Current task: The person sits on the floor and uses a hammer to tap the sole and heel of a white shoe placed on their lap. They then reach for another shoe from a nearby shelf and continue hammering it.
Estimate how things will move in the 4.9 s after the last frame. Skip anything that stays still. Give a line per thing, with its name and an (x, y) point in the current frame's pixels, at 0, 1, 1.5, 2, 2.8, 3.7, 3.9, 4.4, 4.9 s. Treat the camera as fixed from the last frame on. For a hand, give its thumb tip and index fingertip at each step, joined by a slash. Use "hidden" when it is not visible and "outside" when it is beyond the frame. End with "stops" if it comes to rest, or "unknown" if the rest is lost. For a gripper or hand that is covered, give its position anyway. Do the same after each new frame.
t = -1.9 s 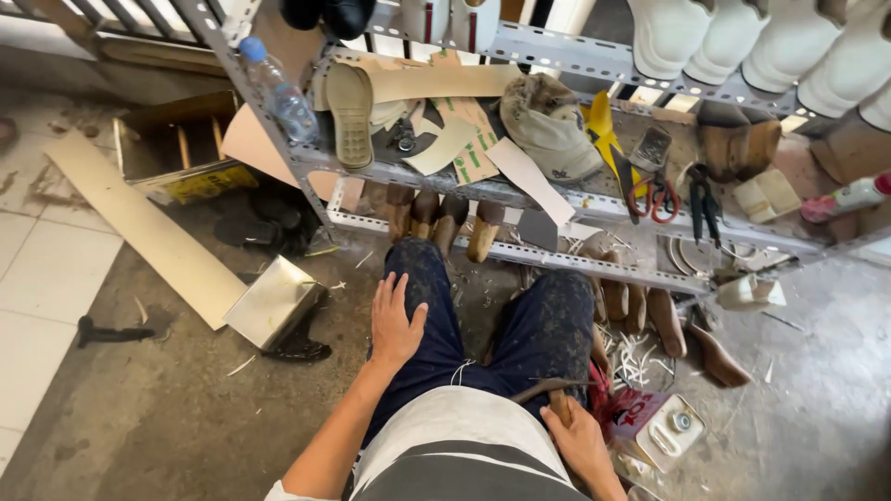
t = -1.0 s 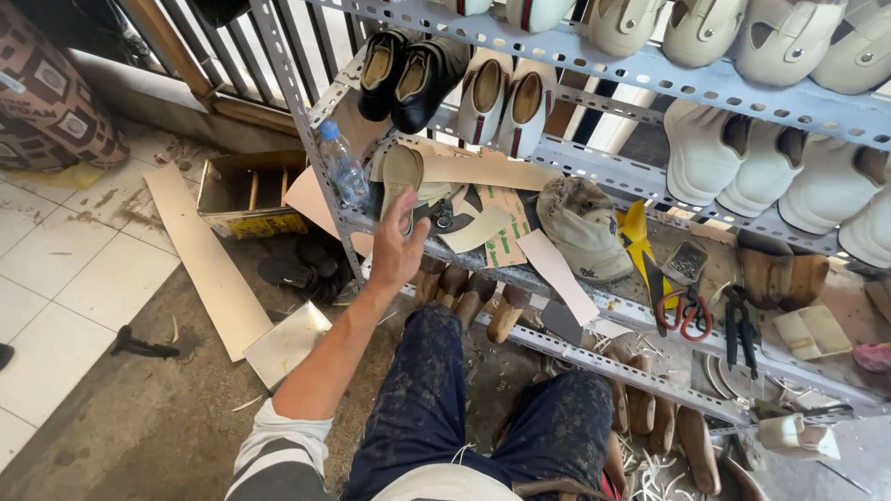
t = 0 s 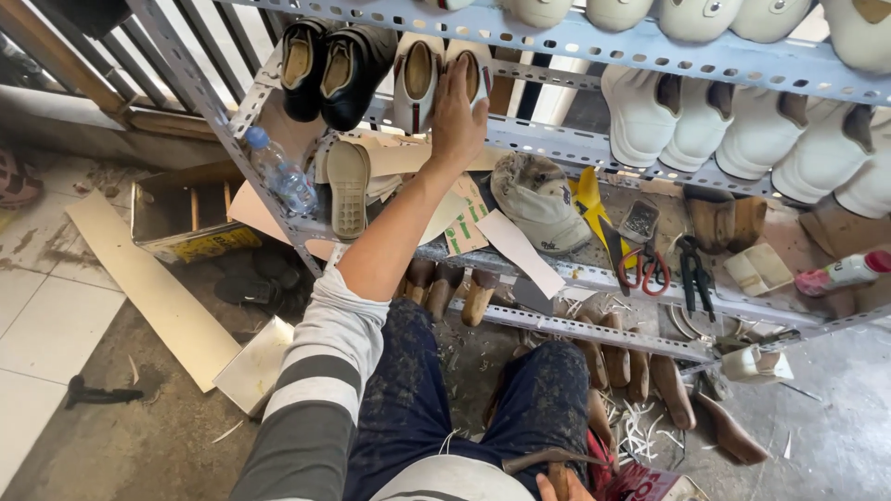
white slip-on shoe with red and green stripes: (468, 78) (493, 387) (480, 391) (496, 379) (487, 366) (455, 377) (459, 360) stops
cobbler's hammer with wooden handle: (555, 465) (593, 443) (610, 445) (592, 417) (581, 417) (547, 395) (541, 402) (566, 403) (544, 363)
left hand: (483, 98)/(463, 57) (524, 410)/(492, 337) (501, 403)/(462, 341) (513, 402)/(501, 341) (518, 380)/(480, 316) (479, 380)/(472, 347) stops
right hand: (540, 474)/(546, 466) (573, 449)/(572, 449) (599, 439)/(604, 417) (569, 413)/(567, 403) (562, 430)/(562, 429) (536, 416)/(535, 403) (528, 404)/(527, 381) (536, 409)/(539, 420) (523, 367)/(523, 351)

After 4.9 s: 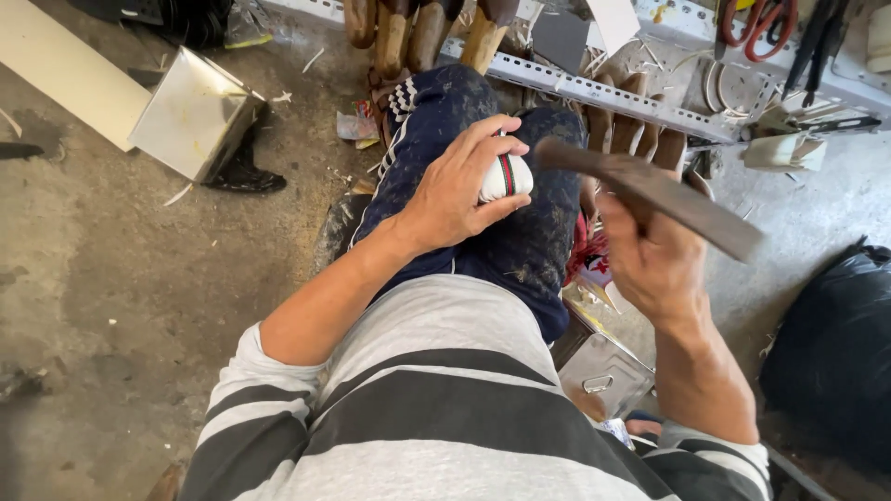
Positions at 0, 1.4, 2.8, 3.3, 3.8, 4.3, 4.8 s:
white slip-on shoe with red and green stripes: (505, 175) (489, 179) (447, 175) (476, 179) (458, 171) (502, 172) (489, 168)
cobbler's hammer with wooden handle: (642, 192) (645, 189) (512, 180) (558, 187) (497, 190) (595, 171) (536, 177)
left hand: (527, 200)/(520, 151) (500, 200)/(499, 156) (434, 202)/(427, 148) (457, 200)/(447, 154) (455, 207)/(442, 154) (431, 136)/(473, 126) (420, 129)/(469, 127)
right hand: (606, 196)/(606, 166) (622, 200)/(599, 211) (470, 186)/(501, 187) (528, 200)/(527, 208) (471, 213)/(503, 203) (572, 183)/(555, 183) (508, 184)/(507, 202)

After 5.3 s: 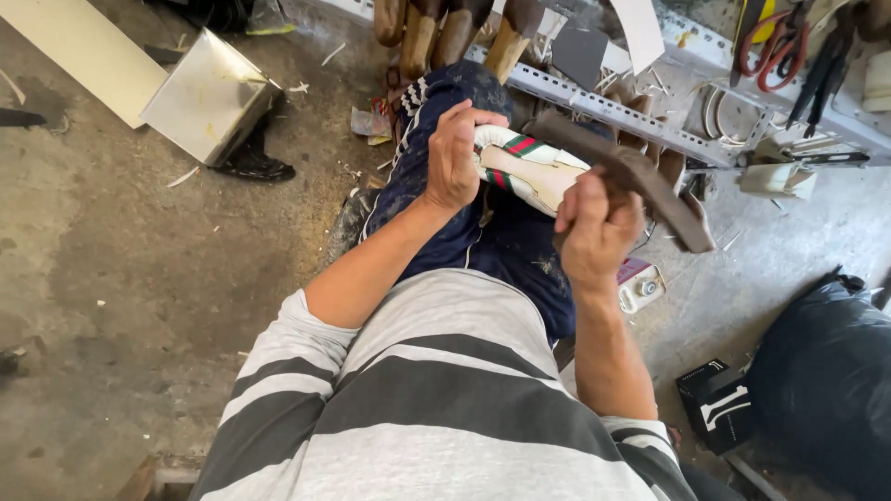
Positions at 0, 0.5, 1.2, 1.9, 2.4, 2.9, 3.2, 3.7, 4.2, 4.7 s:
white slip-on shoe with red and green stripes: (536, 170) (538, 166) (533, 188) (549, 160) (554, 170) (550, 176) (551, 174) (562, 166) (547, 163) (542, 166)
cobbler's hammer with wooden handle: (622, 174) (525, 186) (646, 242) (584, 264) (686, 223) (671, 174) (654, 171) (602, 249) (698, 254) (656, 219)
left hand: (459, 129)/(502, 131) (454, 121)/(504, 126) (497, 216)/(494, 170) (547, 195)/(549, 130) (558, 200)/(566, 166) (557, 210)/(566, 186) (570, 209)/(566, 170) (576, 141)/(538, 150) (600, 207)/(597, 153) (604, 200)/(573, 166)
right hand: (592, 171)/(565, 198) (516, 184)/(522, 182) (618, 238)/(592, 257) (567, 263)/(574, 254) (667, 223)/(664, 215) (636, 174)/(644, 184) (631, 179)/(634, 198) (588, 245)/(593, 241) (678, 253)/(664, 251) (638, 221)/(636, 234)

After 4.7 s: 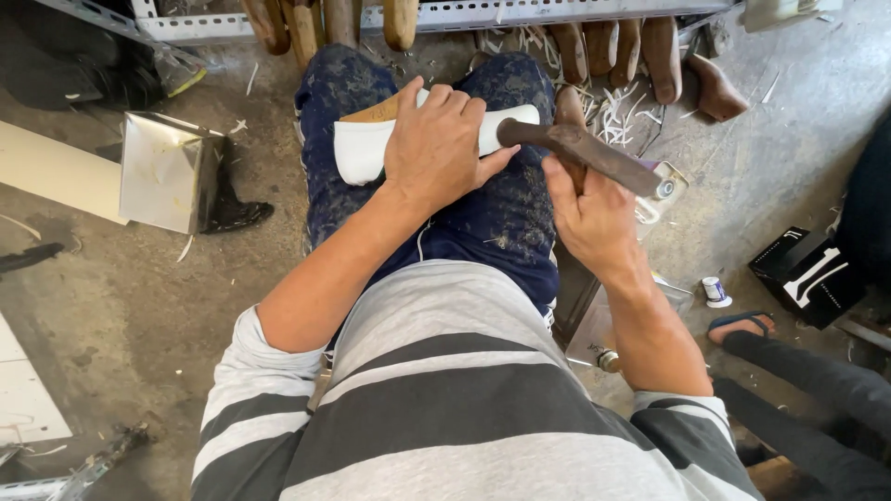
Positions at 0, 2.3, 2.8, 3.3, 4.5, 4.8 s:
white slip-on shoe with red and green stripes: (436, 139) (317, 173) (425, 149) (442, 151) stops
cobbler's hammer with wooden handle: (575, 152) hidden (636, 99) (592, 156) (615, 143) (623, 130)
left hand: (517, 148)/(470, 124) (285, 102)/(304, 75) (494, 169)/(480, 120) (521, 155)/(490, 127) stops

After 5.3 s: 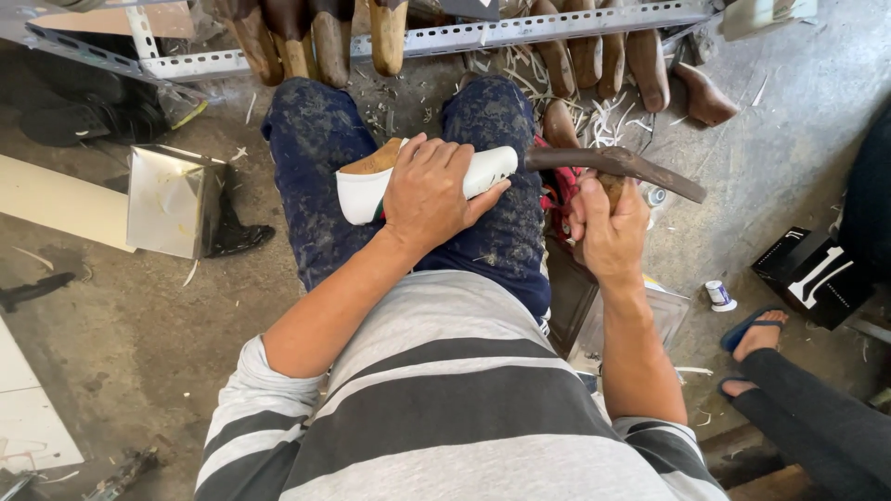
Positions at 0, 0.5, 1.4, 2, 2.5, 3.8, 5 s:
white slip-on shoe with red and green stripes: (423, 177) (446, 184) (444, 187) (452, 187) (497, 211) (460, 191) (426, 227)
cobbler's hammer with wooden handle: (613, 167) (627, 160) (583, 149) (612, 147) (619, 220) (630, 225) (530, 283)
left hand: (502, 181)/(470, 150) (508, 188)/(496, 151) (515, 188)/(494, 162) (504, 194)/(491, 161) (524, 270)/(522, 199) (474, 215)/(465, 171) (316, 179)/(365, 137)
right hand: (589, 178)/(579, 190) (606, 170)/(594, 186) (558, 163)/(585, 188) (591, 159)/(587, 188) (601, 225)/(591, 242) (569, 217)/(586, 245) (573, 218)/(564, 213)

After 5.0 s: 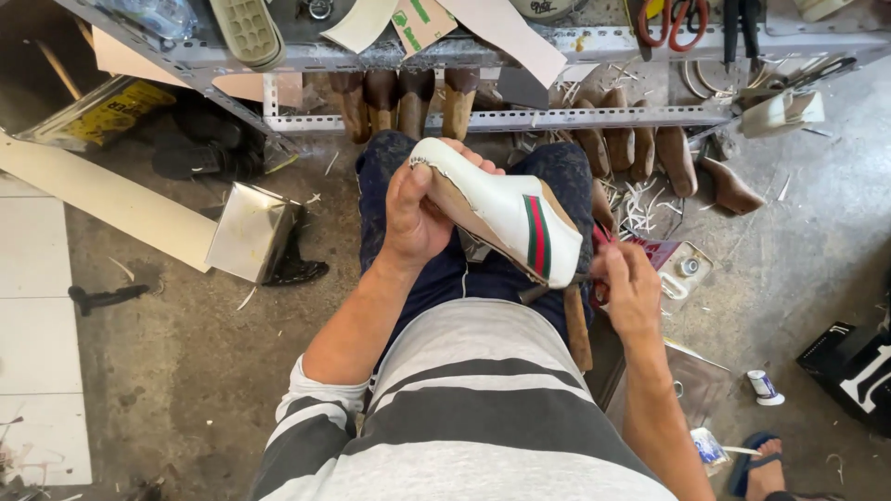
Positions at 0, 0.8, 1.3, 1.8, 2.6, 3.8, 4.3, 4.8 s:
white slip-on shoe with red and green stripes: (497, 216) (478, 216) (485, 202) (493, 207) (490, 187) (493, 183) (487, 185) (486, 189)
cobbler's hammer with wooden handle: (572, 306) (572, 306) (572, 306) (572, 306) (592, 274) (555, 234) (584, 184) (578, 158)
left hand: (424, 167)/(462, 145) (439, 180)/(501, 177) (444, 167)/(509, 166) (473, 250)/(458, 205) (500, 219)/(482, 163) (494, 182)/(467, 177) (493, 184)/(470, 174) (495, 192)/(471, 171)
right hand: (610, 248)/(601, 248) (576, 189)/(568, 177) (550, 247)/(541, 234) (560, 181)/(567, 156) (578, 282)/(583, 289) (535, 232)/(542, 247) (562, 193)/(568, 196) (558, 170)/(561, 174)

